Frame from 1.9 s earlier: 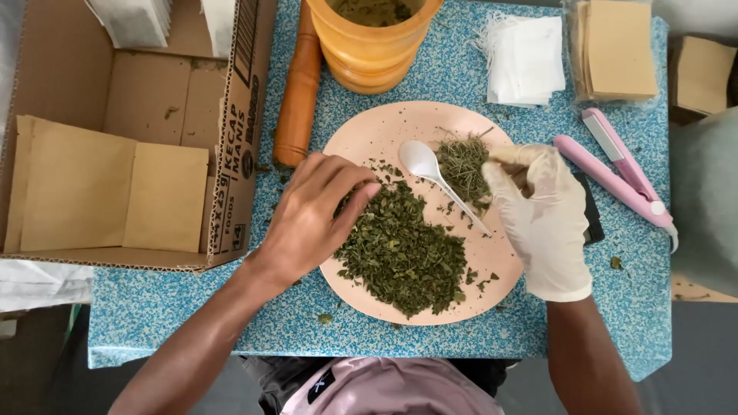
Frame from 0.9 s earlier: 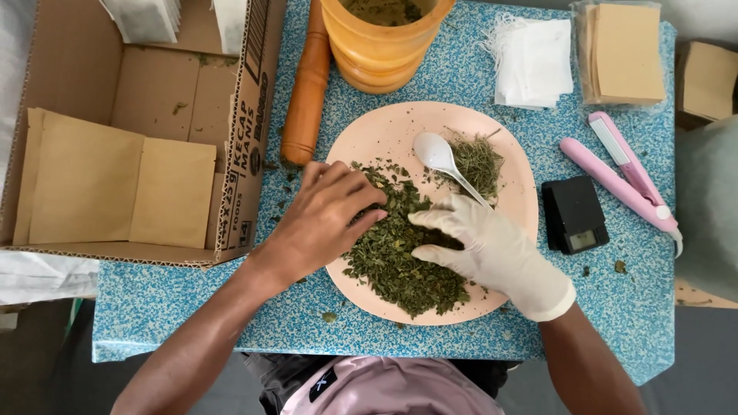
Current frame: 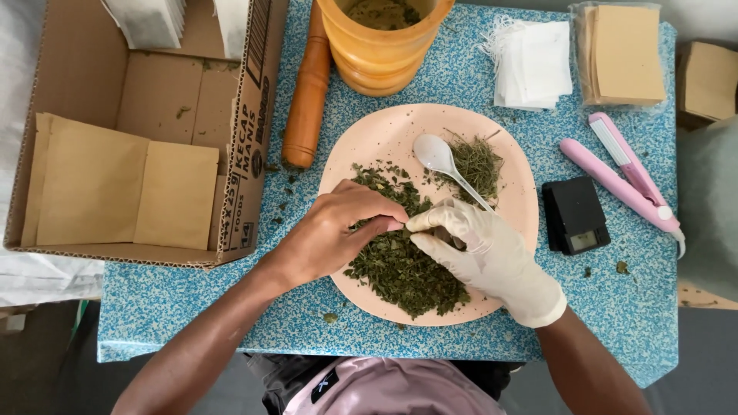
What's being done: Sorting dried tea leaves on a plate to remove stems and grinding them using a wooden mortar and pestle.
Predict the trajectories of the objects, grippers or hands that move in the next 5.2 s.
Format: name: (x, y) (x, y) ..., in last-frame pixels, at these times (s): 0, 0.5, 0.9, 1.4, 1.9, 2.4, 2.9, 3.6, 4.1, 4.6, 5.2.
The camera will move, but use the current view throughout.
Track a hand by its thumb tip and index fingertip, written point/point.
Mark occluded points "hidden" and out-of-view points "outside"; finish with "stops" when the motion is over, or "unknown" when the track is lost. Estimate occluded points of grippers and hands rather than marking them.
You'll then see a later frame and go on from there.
left hand: (390, 224)/(410, 223) (375, 192)/(388, 188) (382, 212)/(385, 209) (377, 220)/(380, 223) (372, 192)/(391, 175) (358, 182)/(372, 176) (384, 214)/(393, 213) (393, 249)/(399, 243) (378, 204)/(389, 197) (382, 225)/(387, 221) (380, 202)/(391, 198)
right hand: (414, 236)/(417, 225) (396, 220)/(385, 213) (401, 228)/(405, 226) (408, 216)/(405, 208) (444, 196)/(439, 201) (483, 186)/(477, 173) (411, 226)/(414, 215) (426, 235)/(425, 225) (426, 237)/(422, 225) (400, 259)/(405, 232) (430, 242)/(438, 243)

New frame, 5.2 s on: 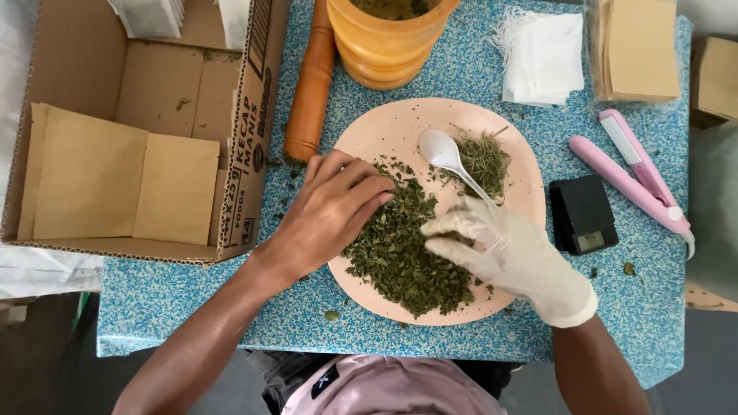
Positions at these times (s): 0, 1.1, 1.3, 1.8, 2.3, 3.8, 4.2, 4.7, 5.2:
left hand: (384, 198)/(395, 194) (393, 214)/(402, 211) (391, 214)/(400, 216) (398, 211)/(410, 205) (393, 210)/(404, 202) (391, 216)/(411, 200) (401, 240)/(404, 237) (399, 236)/(399, 236) (395, 235)/(401, 237)
right hand: (434, 240)/(442, 240) (411, 217)/(412, 209) (415, 218)/(415, 208) (435, 205)/(437, 205) (486, 178)/(492, 182) (409, 247)/(409, 234) (420, 241)/(422, 230) (419, 231)/(419, 224) (421, 229)/(420, 223)

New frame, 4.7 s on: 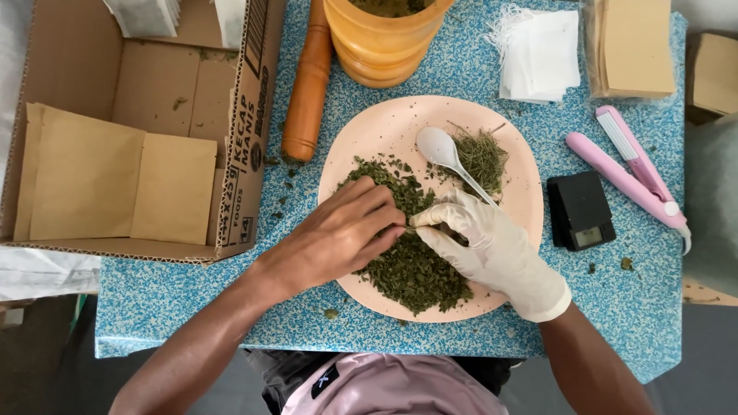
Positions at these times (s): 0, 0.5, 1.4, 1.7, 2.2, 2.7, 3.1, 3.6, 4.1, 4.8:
left hand: (399, 234)/(398, 234) (395, 233)/(400, 235) (387, 200)/(383, 195) (377, 184)/(373, 184) (382, 202)/(370, 175) (397, 228)/(405, 191) (358, 176)/(380, 171) (360, 175)/(381, 166) (361, 177)/(380, 166) (349, 185)/(381, 168)
right hand: (419, 229)/(418, 222) (420, 227)/(419, 221) (417, 241)/(409, 219) (388, 242)/(373, 223) (435, 224)/(429, 204) (415, 232)/(409, 191) (397, 241)/(396, 226) (373, 238)/(367, 227) (407, 266)/(404, 245) (416, 242)/(410, 222)

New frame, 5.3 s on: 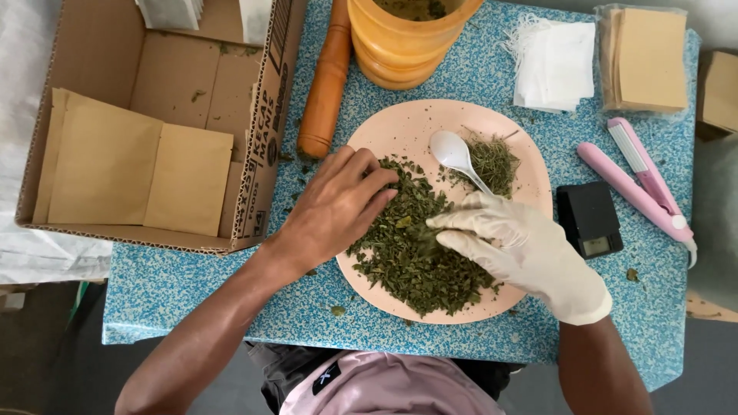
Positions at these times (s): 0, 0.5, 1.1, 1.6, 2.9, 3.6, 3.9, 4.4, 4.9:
wooden mortar: (408, 32) (408, 32) (408, 32) outside (432, 11) (432, 2) (411, 10) stops
wooden pestle: (330, 76) (330, 76) (330, 76) (330, 76) (338, 62) (337, 24) outside outside (378, 30)
handful of dried tea leaves: hidden (420, 234) (474, 78) hidden hidden hidden hidden hidden hidden
left hand: (390, 193)/(395, 184) (394, 191)/(393, 185) (397, 189)/(403, 176) (371, 169)/(383, 161) (338, 134)/(336, 96) (342, 118)/(305, 78) (318, 116)/(252, 91) (365, 127)/(336, 81) (342, 133)/(361, 106)
right hand: (434, 229)/(432, 223) (433, 247)/(412, 223) (483, 91)/(473, 84) (360, 56)/outside (426, 64)/(427, 21) (423, 54)/(422, 18) (379, 6)/outside outside (436, 30)/(442, 9)

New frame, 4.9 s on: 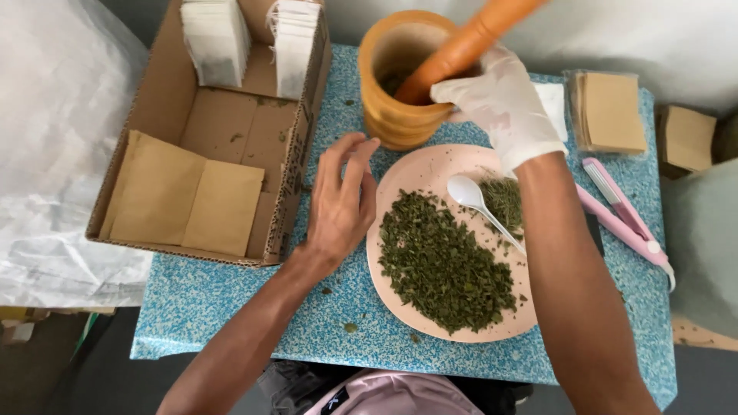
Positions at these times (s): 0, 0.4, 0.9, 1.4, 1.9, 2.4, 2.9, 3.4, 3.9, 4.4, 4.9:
wooden mortar: (416, 78) (374, 104) (352, 117) stops
handful of dried tea leaves: hidden hidden hidden (430, 237) (462, 208) (366, 120) hidden hidden hidden hidden hidden
handful of dried tea leaves: hidden hidden hidden hidden hidden hidden hidden hidden hidden (413, 251) (439, 182)
left hand: (359, 166)/(376, 144) (383, 188)/(402, 175) (374, 192)/(400, 182) (381, 196)/(405, 192) (384, 195)/(398, 193) (384, 200)/(394, 199) (376, 197)/(388, 192) (377, 192)/(395, 192) (383, 197)/(397, 197) (384, 196)/(398, 197) (385, 202)/(394, 205)
right hand: (434, 88)/(439, 74) (409, 114)/(395, 93) (447, 166)/(438, 145) (422, 242)/(421, 221) (461, 219)/(463, 193) (358, 121)/(359, 86) (410, 135)/(395, 121) (389, 242)/(401, 224) (399, 256)/(405, 230) (418, 257)/(407, 245) (439, 188)/(427, 154)

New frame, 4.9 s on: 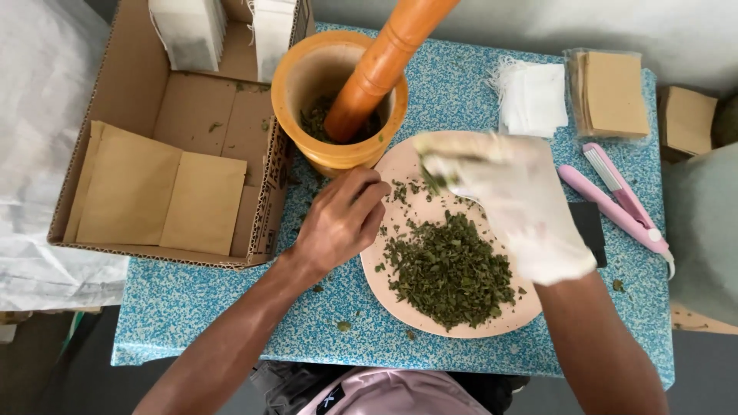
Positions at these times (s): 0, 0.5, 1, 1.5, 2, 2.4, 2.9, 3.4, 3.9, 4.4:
handful of dried tea leaves: hidden hidden hidden hidden hidden hidden (427, 240) (448, 233) (441, 177) hidden
right hand: (436, 180)/(423, 143) (334, 122)/(315, 89) (414, 217)/(404, 204) (399, 257)/(409, 241) (409, 264)/(416, 218) (445, 271)/(402, 245) (430, 264)/(422, 239) (444, 241)/(440, 221) (439, 164)/(429, 155) (337, 128)/(312, 97)

